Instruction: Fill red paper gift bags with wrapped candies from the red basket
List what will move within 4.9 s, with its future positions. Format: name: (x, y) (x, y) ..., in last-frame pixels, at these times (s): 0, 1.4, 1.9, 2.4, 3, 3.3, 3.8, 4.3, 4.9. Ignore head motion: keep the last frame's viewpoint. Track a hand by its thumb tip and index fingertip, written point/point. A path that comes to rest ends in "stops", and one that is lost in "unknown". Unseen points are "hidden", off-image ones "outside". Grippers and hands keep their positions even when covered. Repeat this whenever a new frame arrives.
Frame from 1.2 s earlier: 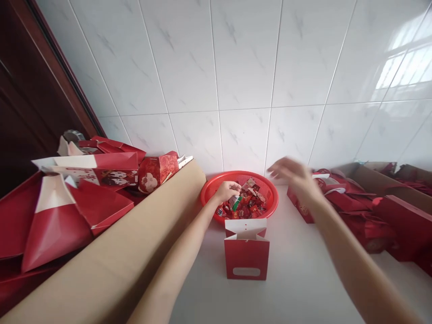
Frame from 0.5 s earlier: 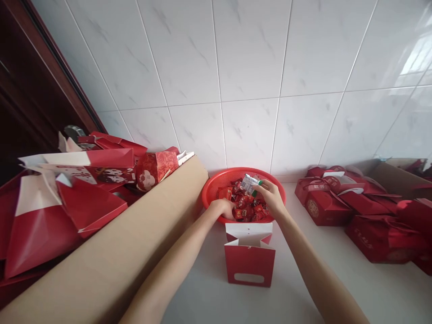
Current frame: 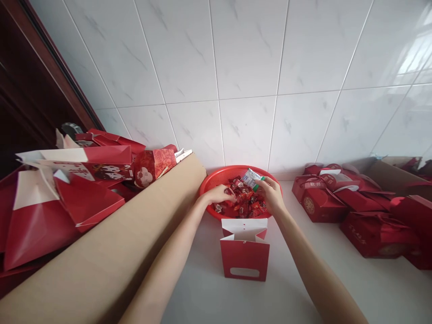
white and green snack packet: (252, 179) (246, 187) (246, 190) (247, 186) (246, 186) (246, 185) (251, 184) (254, 190) (253, 190)
left hand: (237, 204)/(235, 198) (231, 178)/(236, 179) (242, 189)/(242, 185) (243, 191)/(238, 196) (242, 191)/(237, 198) (242, 191)/(237, 198) (232, 177)/(238, 184) (231, 183)/(232, 172) (244, 195)/(250, 186)
right hand: (255, 179)/(255, 181) (247, 186)/(249, 184) (244, 188)/(246, 185) (247, 185)/(248, 182) (253, 177)/(255, 187) (254, 175)/(255, 184) (257, 176)/(258, 179) (250, 177)/(251, 182) (247, 181)/(249, 181)

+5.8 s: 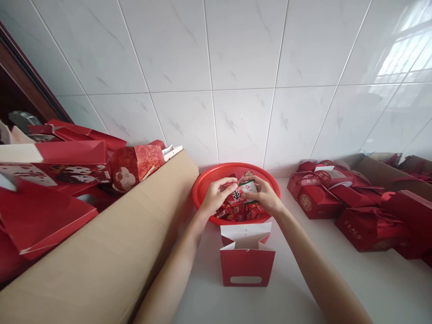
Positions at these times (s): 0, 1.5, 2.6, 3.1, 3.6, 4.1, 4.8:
white and green snack packet: (248, 189) (253, 184) (254, 185) (255, 183) (256, 183) (259, 182) (263, 179)
red snack packet with black lettering: (234, 194) (235, 185) (240, 184) (245, 185) (246, 185) (249, 181) (254, 177)
left hand: (238, 186)/(239, 181) (234, 181)/(231, 184) (238, 186)/(239, 180) (241, 193)/(244, 183) (241, 194)/(243, 181) (229, 181)/(230, 175) (227, 184)/(227, 185)
right hand: (241, 196)/(243, 181) (247, 184)/(250, 175) (251, 178)/(250, 176) (245, 184)/(246, 181) (246, 185)/(247, 177) (248, 182)/(251, 174) (252, 177)/(255, 177)

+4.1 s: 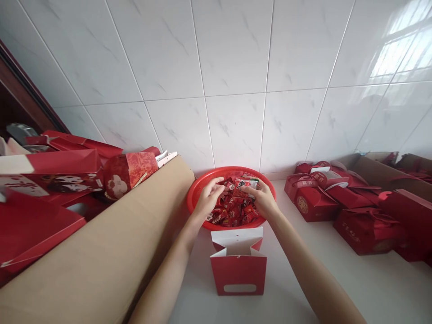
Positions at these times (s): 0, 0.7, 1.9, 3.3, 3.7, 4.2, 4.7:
left hand: (223, 186)/(225, 180) (223, 189)/(223, 190) (222, 203)/(222, 197) (233, 180)/(234, 170) (234, 180)/(229, 165) (229, 186)/(233, 180) (236, 189)/(237, 180)

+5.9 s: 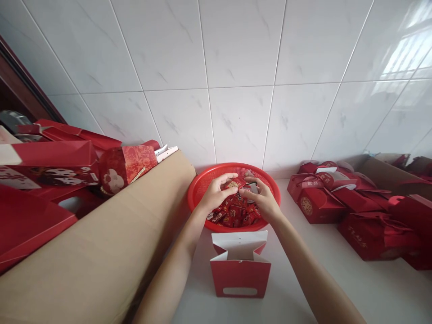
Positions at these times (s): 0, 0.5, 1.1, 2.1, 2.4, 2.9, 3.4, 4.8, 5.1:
white and green snack packet: (251, 188) (249, 191) (249, 190) (251, 192) (250, 193) (255, 187) (258, 183) (264, 181) (263, 179)
red snack packet with black lettering: (239, 196) (235, 196) (233, 198) (240, 197) (240, 197) (242, 195) (244, 193) (247, 190) (247, 188)
red candy packet with gold picture: (233, 185) (230, 184) (230, 183) (236, 186) (233, 188) (238, 184) (242, 179) (246, 177) (246, 173)
left hand: (238, 189)/(240, 175) (234, 186)/(234, 171) (233, 186)/(236, 177) (237, 192)/(240, 176) (236, 192)/(239, 177) (232, 180)/(234, 175) (223, 223)/(221, 212) (231, 190)/(228, 176) (228, 191)/(230, 180)
right hand: (240, 189)/(244, 181) (244, 184)/(246, 180) (244, 187)/(246, 179) (244, 185)/(244, 178) (244, 182)/(243, 179) (244, 185)/(248, 179) (248, 182)/(253, 177) (252, 180)/(258, 176) (253, 176)/(259, 170)

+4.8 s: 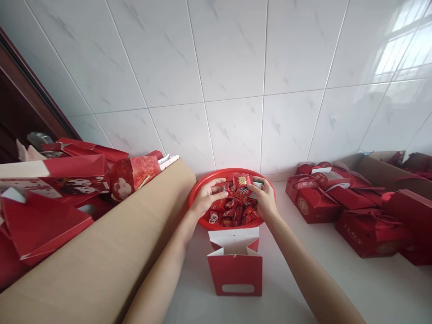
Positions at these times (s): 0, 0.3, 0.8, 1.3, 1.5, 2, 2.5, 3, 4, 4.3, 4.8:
white and green snack packet: (258, 184) (256, 181) (268, 172) (264, 177) (254, 182) (241, 200) (235, 208) (231, 213) (233, 211) (237, 214) (240, 221)
red snack packet with black lettering: (243, 193) (241, 190) (246, 195) (244, 204) (236, 211) (233, 223) (233, 228) (230, 232) (231, 230) (233, 234) (235, 240)
red candy packet with gold picture: (242, 181) (240, 177) (245, 173) (238, 183) (227, 194) (221, 218) (218, 227) (215, 231) (215, 229) (222, 233) (226, 240)
small red wrapped candy: (217, 190) (215, 191) (224, 228) hidden hidden hidden hidden hidden hidden hidden hidden
left hand: (228, 193)/(226, 181) (224, 194)/(226, 184) (222, 238)/(229, 226) (224, 244)/(236, 239) (224, 246)/(238, 231) (222, 252)/(233, 237) (217, 257)/(233, 236) (218, 256)/(232, 236) (218, 255)/(232, 236) (220, 254)/(232, 239) (218, 254)/(236, 237)
right hand: (247, 183)/(253, 179) (246, 179)/(252, 174) (254, 177)/(261, 162) (248, 185)/(254, 167) (240, 194)/(245, 175) (231, 213)/(232, 197) (228, 220)/(224, 211) (225, 225)/(216, 216) (228, 222)/(220, 213) (233, 225)/(222, 216) (235, 232)/(220, 225)

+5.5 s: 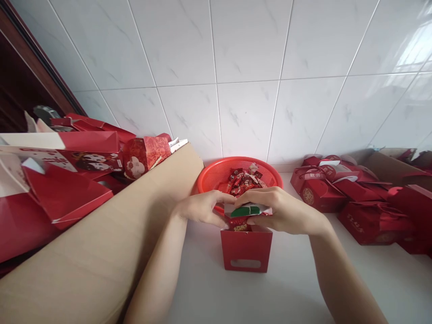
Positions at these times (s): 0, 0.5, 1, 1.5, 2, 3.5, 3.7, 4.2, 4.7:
open red paper gift bag with window: (246, 246) (246, 246) (246, 246) (245, 243) (246, 241) (246, 246) (244, 243) (241, 234) (244, 231)
white and green snack packet: (248, 211) (251, 210) (253, 209) (249, 204) (256, 206) (259, 214) (254, 212) (239, 219) hidden
left hand: (230, 230)/(242, 220) (232, 231)/(248, 216) (233, 231)/(247, 215) (233, 229)/(244, 218) (232, 226)/(243, 214) (231, 227)/(251, 214) (233, 227)/(247, 216) (233, 225)/(248, 210) (235, 216)/(251, 202)
right hand: (246, 223)/(232, 213) (250, 220)/(236, 210) (253, 218)/(237, 210) (241, 217)/(235, 207) (242, 220)/(244, 210) (247, 228)/(246, 223) (243, 228)/(241, 216) (248, 202)/(242, 206) (255, 205)/(250, 206)

